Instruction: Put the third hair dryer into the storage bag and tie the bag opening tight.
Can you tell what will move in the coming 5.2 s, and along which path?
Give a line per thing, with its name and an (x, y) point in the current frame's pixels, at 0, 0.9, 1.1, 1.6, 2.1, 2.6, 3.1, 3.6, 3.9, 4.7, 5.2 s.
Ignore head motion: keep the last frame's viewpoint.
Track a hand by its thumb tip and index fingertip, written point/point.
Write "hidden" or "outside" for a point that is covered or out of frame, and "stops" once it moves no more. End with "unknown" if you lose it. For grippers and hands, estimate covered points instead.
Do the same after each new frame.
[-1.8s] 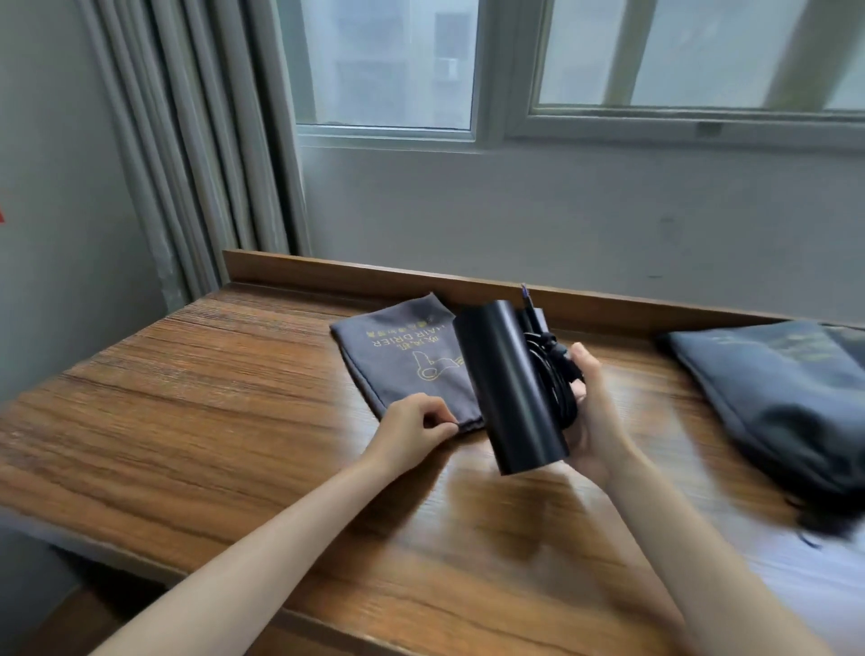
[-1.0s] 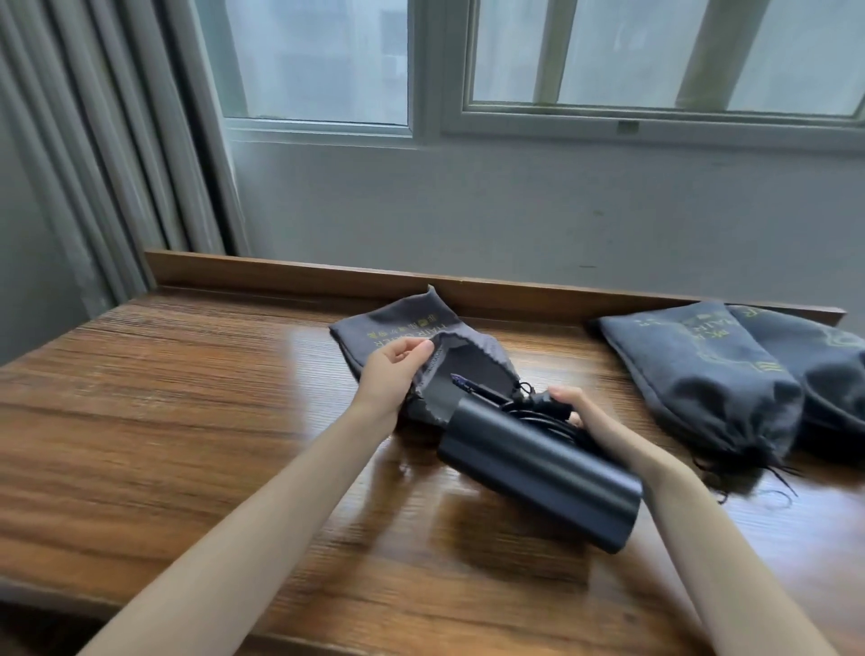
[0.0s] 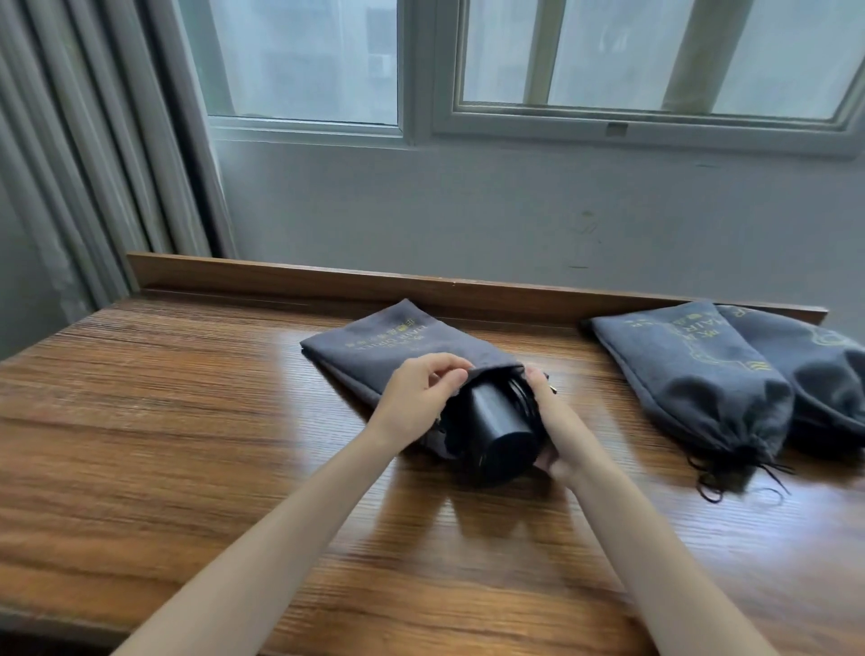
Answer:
black hair dryer with wrapped cord: (497, 423) (453, 405) (447, 397) hidden hidden hidden hidden hidden hidden hidden hidden
gray drawstring storage bag: (409, 357) (409, 349) (403, 347) (399, 349) (405, 354) (442, 350) stops
left hand: (462, 367)/(475, 370) (443, 443)/(441, 367) (413, 422)/(430, 374) (387, 417)/(418, 411) (406, 418)/(393, 358) (405, 405)/(431, 339) (387, 393)/(388, 423) (305, 370)/(305, 389) (369, 380)/(361, 400) (407, 387)/(413, 403) (457, 414)/(470, 423)
right hand: (517, 363)/(493, 390) (438, 441)/(466, 364) (438, 422)/(468, 379) (443, 377)/(467, 377) (484, 394)/(484, 372) (581, 387)/(580, 387) (563, 374)/(572, 392) (570, 394)/(581, 427) (556, 409)/(556, 415) (487, 396)/(488, 413) (473, 407)/(462, 413)

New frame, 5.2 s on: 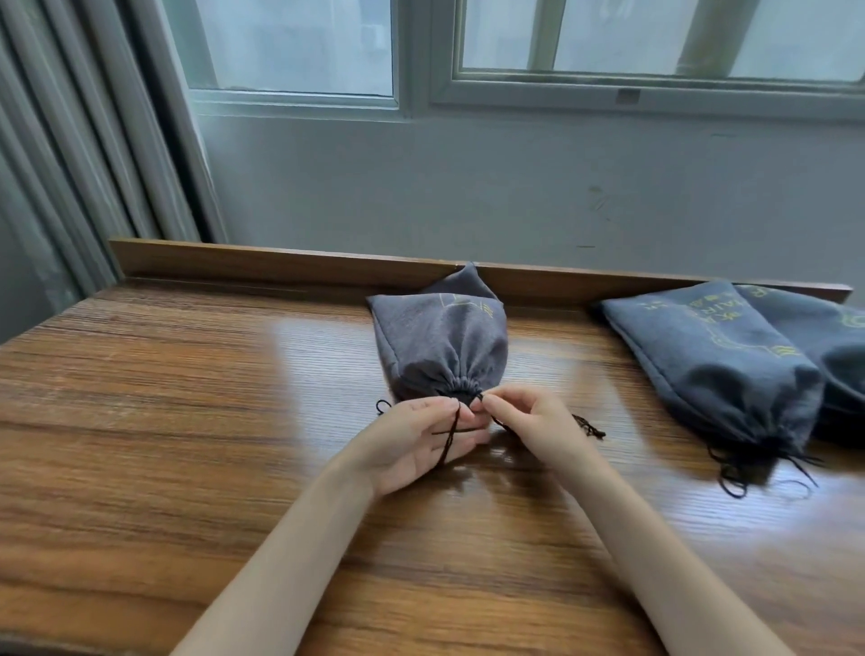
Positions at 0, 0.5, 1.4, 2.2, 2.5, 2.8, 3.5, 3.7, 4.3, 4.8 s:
left hand: (462, 407)/(478, 419) (472, 406)/(482, 423) (468, 397)/(477, 416) (462, 408)/(461, 409) (463, 406)/(462, 408) (450, 401)/(453, 392) (458, 405)/(460, 401) (460, 408)/(464, 402) (455, 411)/(456, 413) (459, 407)/(463, 408)
right hand: (479, 399)/(468, 406) (471, 401)/(464, 402) (464, 417)/(458, 419) (466, 412)/(458, 418) (462, 401)/(458, 404) (470, 397)/(476, 390) (481, 396)/(484, 397) (488, 386)/(499, 396) (469, 402)/(471, 395) (478, 396)/(468, 397)

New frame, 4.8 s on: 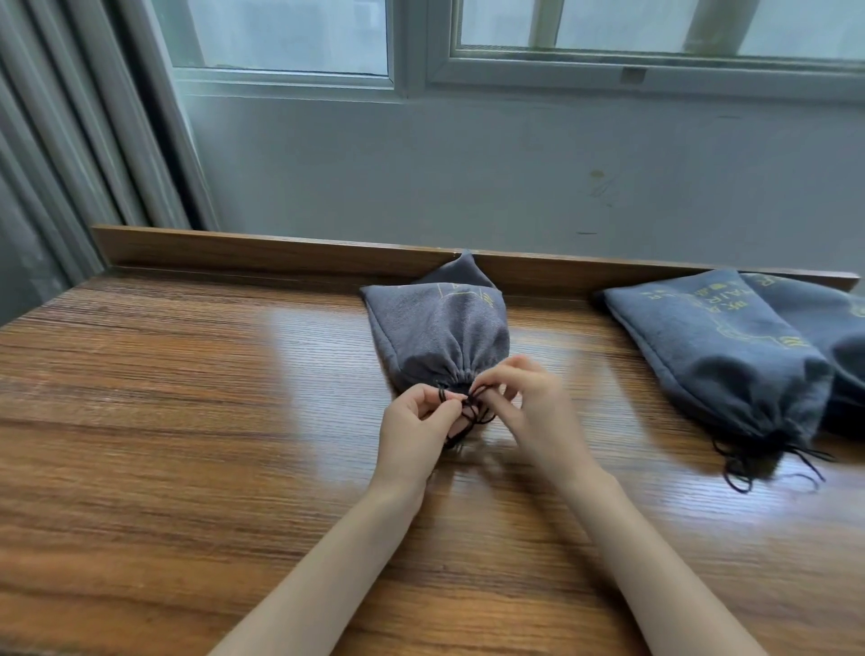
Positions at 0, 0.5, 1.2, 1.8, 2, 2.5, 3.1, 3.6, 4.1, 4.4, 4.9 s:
left hand: (459, 401)/(463, 402) (440, 385)/(448, 400) (463, 419)/(478, 423) (449, 377)/(463, 387) (445, 384)/(458, 397) (485, 403)/(495, 421) (473, 421)/(463, 441) (457, 406)/(461, 444) (450, 401)/(455, 438) (448, 400)/(455, 436) (432, 383)/(426, 410)
right hand: (478, 389)/(469, 390) (569, 352)/(585, 361) (553, 374)/(559, 348) (517, 378)/(529, 412) (515, 380)/(515, 405) (476, 389)/(461, 387) (474, 405)/(457, 418) (502, 366)/(499, 384) (511, 360)/(505, 378) (510, 367)/(521, 373) (495, 381)/(494, 380)

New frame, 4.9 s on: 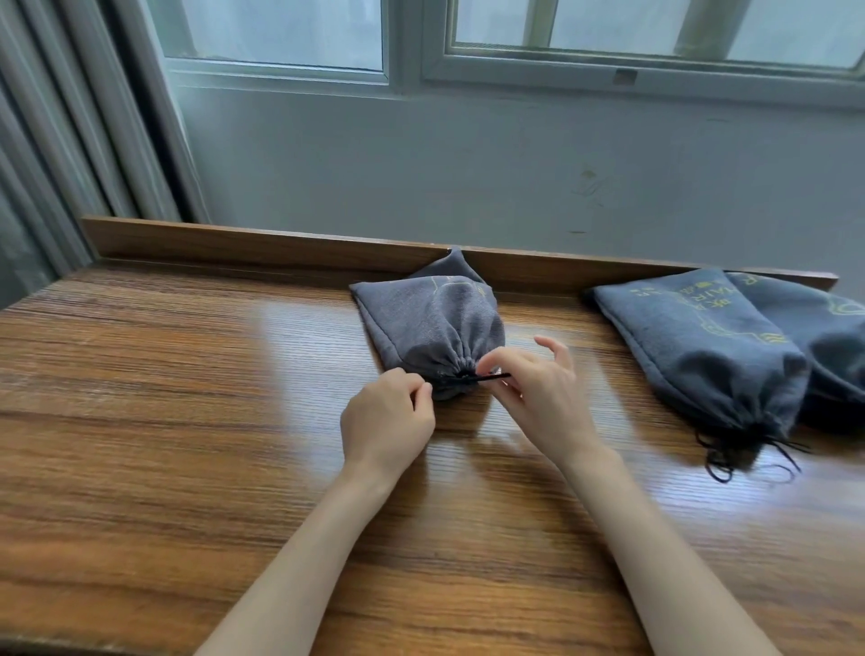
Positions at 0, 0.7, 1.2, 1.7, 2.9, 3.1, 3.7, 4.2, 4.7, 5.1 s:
left hand: (424, 376)/(419, 402) (456, 395)/(458, 427) (469, 401)/(488, 398) (463, 389)/(475, 388) (469, 393)/(472, 397) (470, 393)/(473, 398) (475, 399)/(482, 401) (470, 398)/(479, 398) (476, 399)/(476, 394) (459, 400)/(470, 393)
right hand: (487, 374)/(485, 373) (489, 394)/(487, 408) (484, 388)/(478, 406) (487, 391)/(482, 404) (514, 391)/(500, 382) (503, 390)/(497, 396) (467, 389)/(463, 394) (475, 390)/(480, 383) (484, 378)/(483, 381) (507, 359)/(506, 361)

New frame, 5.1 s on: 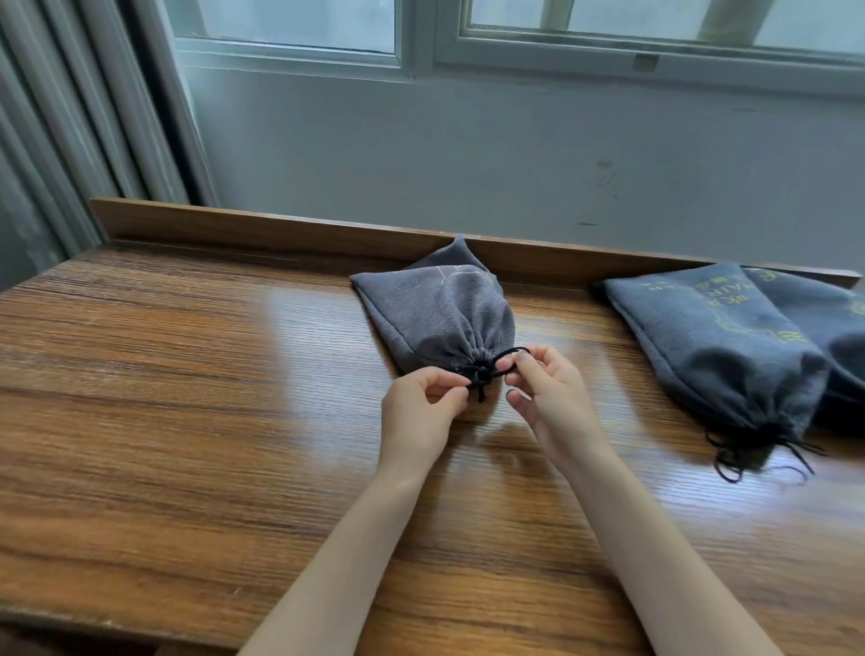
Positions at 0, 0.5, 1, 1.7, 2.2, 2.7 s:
gray drawstring storage bag: (441, 312) (442, 313) (441, 314) (444, 313) (595, 311) (588, 313)
left hand: (463, 390)/(474, 384) (439, 375)/(438, 369) (416, 377)/(412, 379) (459, 318)/(428, 313) (607, 311)/(567, 298) (578, 326)/(567, 317)
right hand: (514, 350)/(513, 352) (521, 353)/(528, 348) (525, 359)/(535, 357) (475, 313)/(487, 306) (634, 306)/(652, 304) (617, 322)/(640, 318)

